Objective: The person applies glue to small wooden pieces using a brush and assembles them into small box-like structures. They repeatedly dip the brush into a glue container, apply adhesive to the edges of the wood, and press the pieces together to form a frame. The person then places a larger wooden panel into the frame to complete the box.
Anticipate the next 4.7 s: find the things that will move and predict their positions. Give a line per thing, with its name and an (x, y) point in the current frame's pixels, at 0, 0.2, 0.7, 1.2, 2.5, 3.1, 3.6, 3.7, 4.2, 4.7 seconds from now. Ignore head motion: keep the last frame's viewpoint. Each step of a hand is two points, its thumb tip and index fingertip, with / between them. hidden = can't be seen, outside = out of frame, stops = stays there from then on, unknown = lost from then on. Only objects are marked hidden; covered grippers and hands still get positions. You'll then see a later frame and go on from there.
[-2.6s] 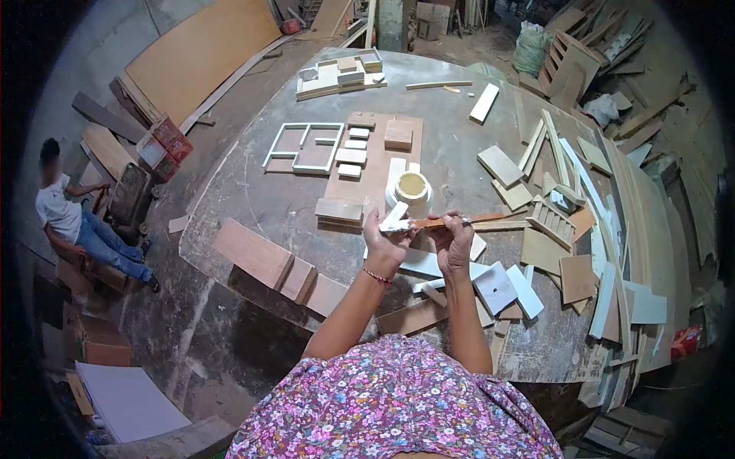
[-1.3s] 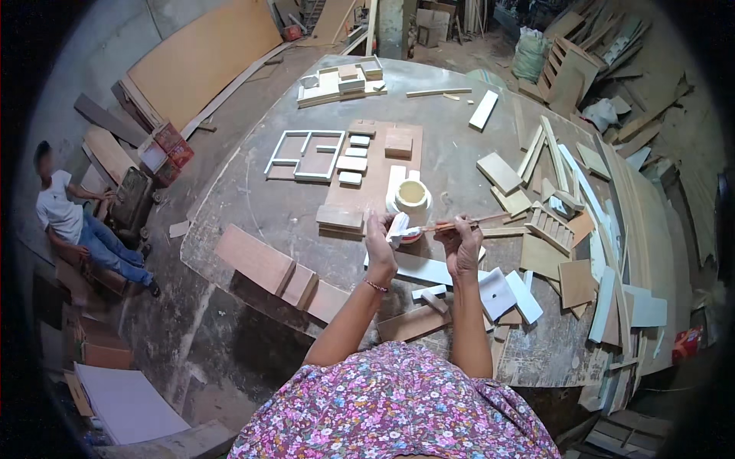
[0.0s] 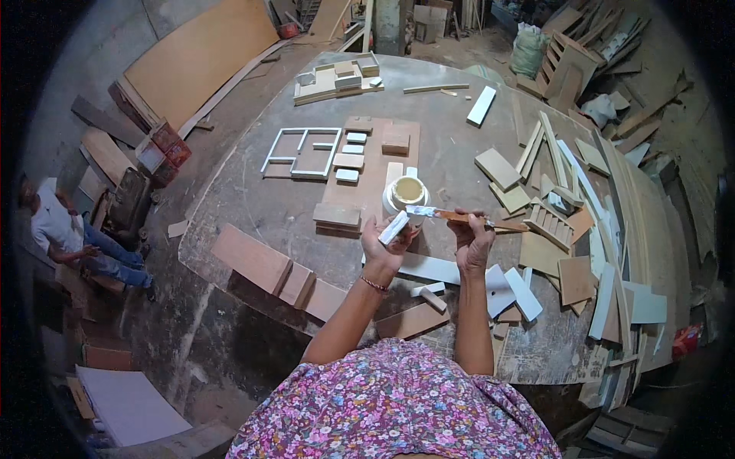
flat wooden glue spreader stick: (462, 218) (460, 218) (438, 227) (448, 223) (424, 172) (409, 181) stops
left hand: (370, 217)/(402, 215) (371, 217)/(402, 214) (371, 219)/(397, 212) stops
right hand: (471, 216)/(473, 211) (470, 216)/(472, 211) (444, 224)/(446, 216) (454, 221)/(455, 215) (417, 173)/(423, 169) (405, 187)/(411, 184) stops

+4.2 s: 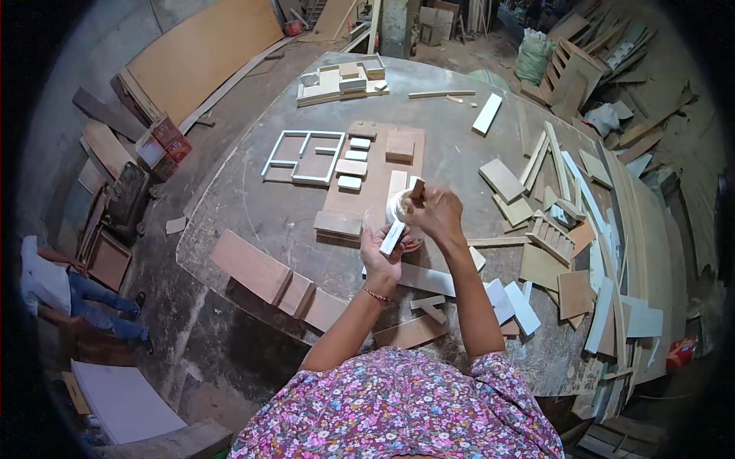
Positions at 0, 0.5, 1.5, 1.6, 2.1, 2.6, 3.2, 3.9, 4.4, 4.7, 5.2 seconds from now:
flat wooden glue spreader stick: (416, 193) (419, 194) (431, 191) (440, 189) (471, 196) (452, 204) (442, 228) (444, 224) (438, 233) (445, 231) (439, 231)
small pale plywood block: (393, 238) (393, 236) (388, 235) (386, 233) (376, 225) (382, 218) (383, 217) (387, 219) stops
left hand: (364, 225)/(395, 221) (363, 225)/(396, 221) (364, 225)/(390, 221) (361, 224)/(387, 219) (350, 220)/(375, 213) (354, 211)/(381, 205) (355, 209)/(383, 201) (356, 215)/(383, 206) stops
right hand: (408, 200)/(417, 195) (409, 201)/(419, 196) (424, 193)/(433, 192) (439, 186)/(443, 187) (506, 186)/(497, 191) (483, 205)/(479, 200) (467, 224)/(463, 216) (469, 225)/(467, 216) (462, 230)/(458, 222) (471, 230)/(468, 221) (461, 228)/(459, 221)

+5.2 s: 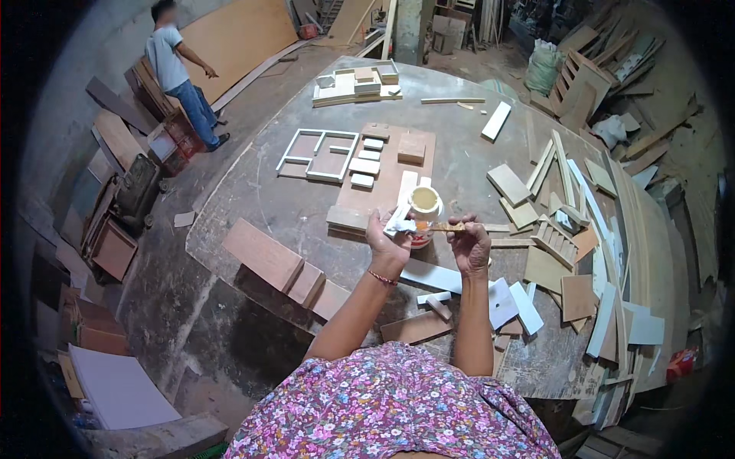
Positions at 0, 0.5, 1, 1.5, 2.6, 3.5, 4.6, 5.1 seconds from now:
flat wooden glue spreader stick: (448, 227) (460, 215) (451, 222) (455, 218) (460, 219) (473, 248) (425, 285) (418, 292)
small pale plywood block: (397, 219) (400, 223) (401, 223) (400, 226) (402, 230) (416, 263) (378, 327) (379, 327)
left hand: (372, 210)/(400, 204) (375, 212)/(402, 206) (367, 209)/(397, 204) (367, 210)/(397, 205) (373, 214)/(401, 209) (385, 260)/(420, 249) (384, 324)/(370, 318) (386, 324)/(373, 320)
right hand: (469, 225)/(467, 219) (481, 216)/(478, 211) (468, 209)/(461, 212) (468, 208)/(466, 213) (473, 211)/(470, 215) (490, 243)/(484, 247) (441, 275)/(435, 278) (429, 284)/(425, 285)

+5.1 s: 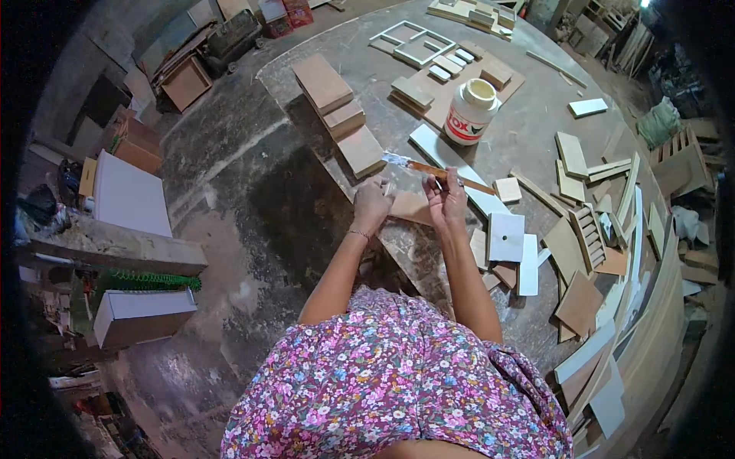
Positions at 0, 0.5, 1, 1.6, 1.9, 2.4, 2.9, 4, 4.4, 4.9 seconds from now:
flat wooden glue spreader stick: (439, 173) (440, 176) (441, 177) (443, 176) (443, 176) (450, 175) (475, 167) (517, 110) (503, 135) (483, 135)
white glue jar with red label: (471, 112) (471, 112) (471, 112) (471, 112) (471, 112) (471, 112) (471, 112) (484, 117) (478, 134) (480, 128)
left hand: (395, 192)/(385, 184) (396, 228)/(381, 172) (394, 225)/(390, 169) (391, 224)/(391, 169) (392, 225)/(392, 170) (401, 219)/(394, 166) (443, 201)/(441, 185) (495, 136)/(467, 77) (490, 143)/(471, 102) (478, 130)/(460, 96)

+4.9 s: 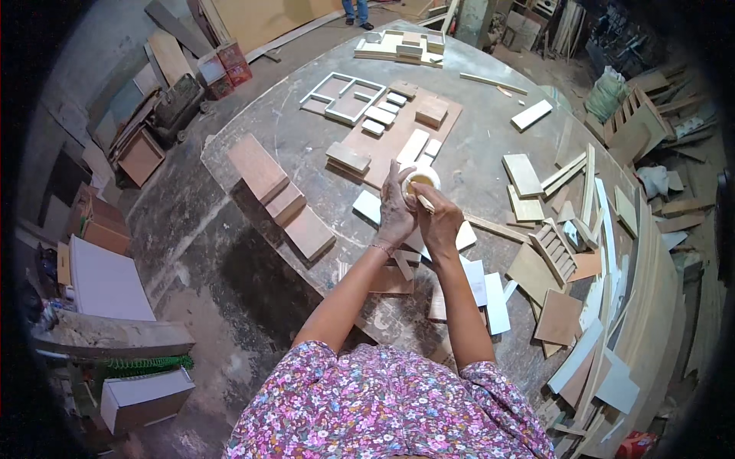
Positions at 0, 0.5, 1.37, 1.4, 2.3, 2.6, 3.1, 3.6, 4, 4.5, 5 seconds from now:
flat wooden glue spreader stick: (423, 199) (424, 196) (431, 188) (432, 188) (470, 188) (468, 187) (463, 188) (462, 193) (454, 187) (424, 194) (427, 213)
white glue jar with red label: (420, 187) (421, 186) (420, 185) (420, 185) (408, 172) (406, 167) (407, 171) (412, 174) (404, 164) (403, 171) (403, 171)
left hand: (417, 192)/(393, 161) (420, 193)/(392, 160) (430, 192)/(393, 157) (430, 192)/(392, 157) (425, 184)/(376, 144) (423, 180)/(371, 141) (426, 185)/(371, 145) (431, 185)/(376, 146) (422, 181)/(368, 142) (419, 196)/(418, 198) (425, 221)/(427, 222)
right hand: (412, 197)/(418, 184) (416, 195)/(419, 186) (424, 190)/(422, 185) (426, 189)/(424, 185) (494, 186)/(485, 187) (493, 188)/(484, 190) (477, 187)/(472, 186) (490, 195)/(478, 199) (487, 197)/(475, 198) (467, 205)/(451, 206) (446, 212)/(432, 218)

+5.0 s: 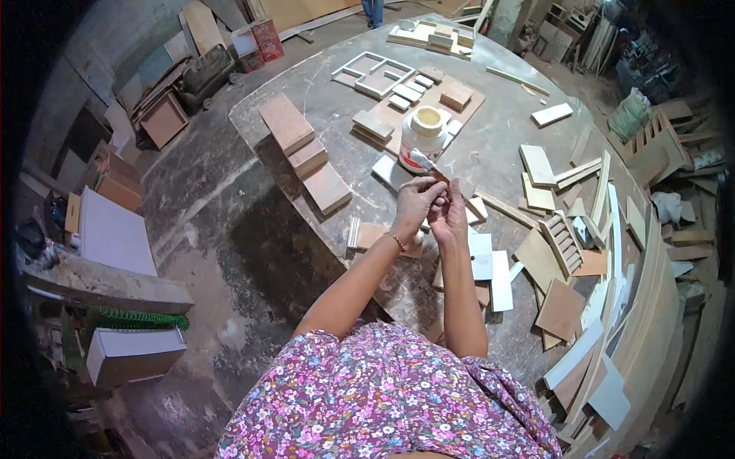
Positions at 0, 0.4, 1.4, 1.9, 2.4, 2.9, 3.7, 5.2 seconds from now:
flat wooden glue spreader stick: (442, 178) (447, 195) (447, 196) (447, 193) (453, 197) (454, 194) (453, 198) (452, 202)
small tan plywood block: (410, 232) (405, 233) (399, 203) (403, 201) (398, 203) (401, 199) (398, 195) (404, 235)
left hand: (440, 183)/(442, 186) (424, 230)/(398, 213) (394, 206)/(399, 197) (406, 208)/(403, 197) (400, 216)/(378, 183) (406, 211)/(398, 189) (394, 201)/(390, 187) (408, 239)/(402, 235)
right hand: (460, 178)/(447, 183) (458, 191)/(454, 197) (464, 200)/(458, 194) (465, 200)/(457, 191) (467, 202)/(459, 193) (468, 202)/(460, 193) (465, 199)/(460, 199) (465, 204)/(457, 203)

